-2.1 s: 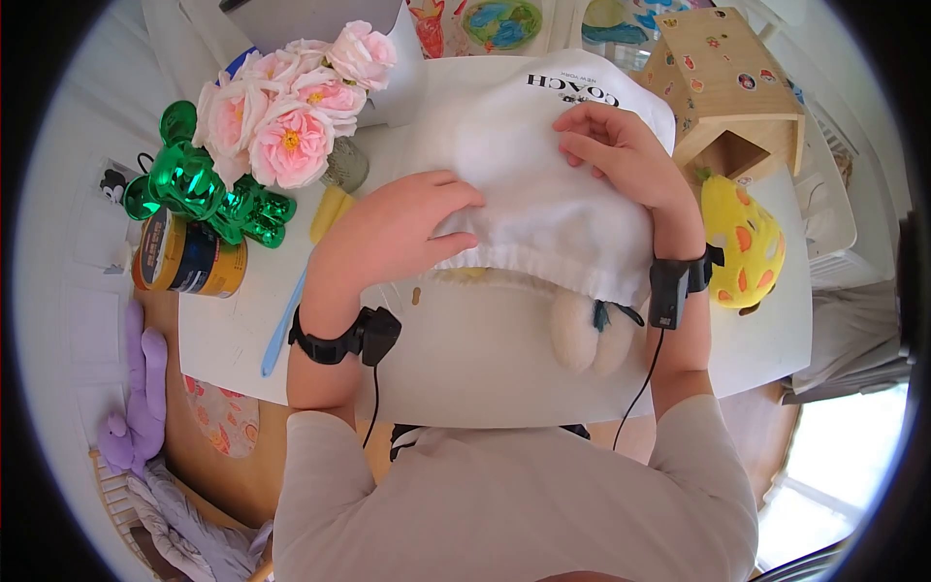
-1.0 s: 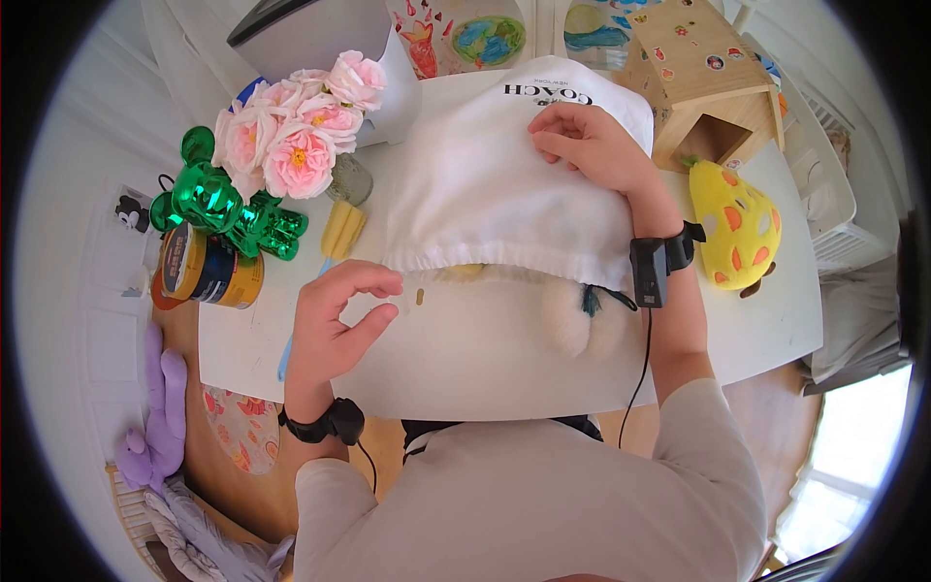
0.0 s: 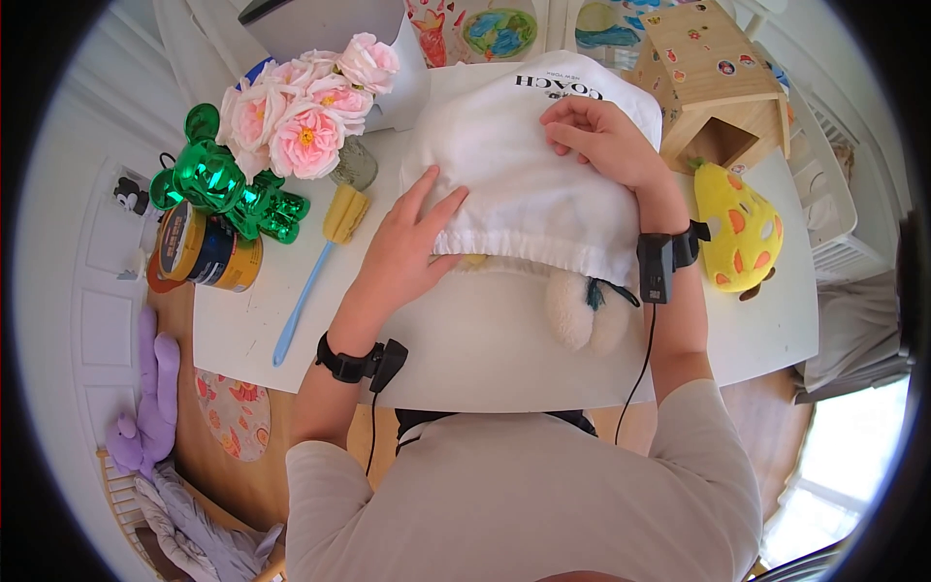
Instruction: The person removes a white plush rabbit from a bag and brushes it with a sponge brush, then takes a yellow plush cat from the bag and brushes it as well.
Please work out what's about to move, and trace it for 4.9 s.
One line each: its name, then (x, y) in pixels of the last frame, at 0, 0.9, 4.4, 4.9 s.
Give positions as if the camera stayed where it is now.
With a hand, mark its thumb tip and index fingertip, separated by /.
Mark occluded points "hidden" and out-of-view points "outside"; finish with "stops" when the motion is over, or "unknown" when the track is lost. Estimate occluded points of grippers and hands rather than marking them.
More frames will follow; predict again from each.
left hand: (455, 257)/(464, 192) (466, 95)/(460, 71) unknown
right hand: (553, 131)/(544, 127) (635, 84)/(629, 65) unknown

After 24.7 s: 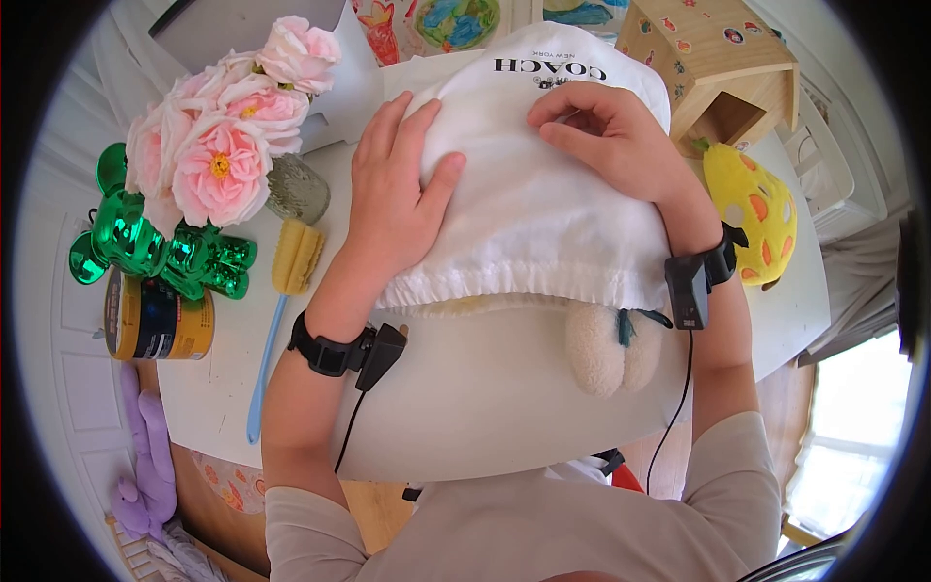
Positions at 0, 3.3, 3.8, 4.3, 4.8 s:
right hand: (548, 130)/(539, 124) (547, 130)/(539, 125) (548, 131)/(538, 125) (549, 133)/(538, 125) (573, 114)/(561, 106)

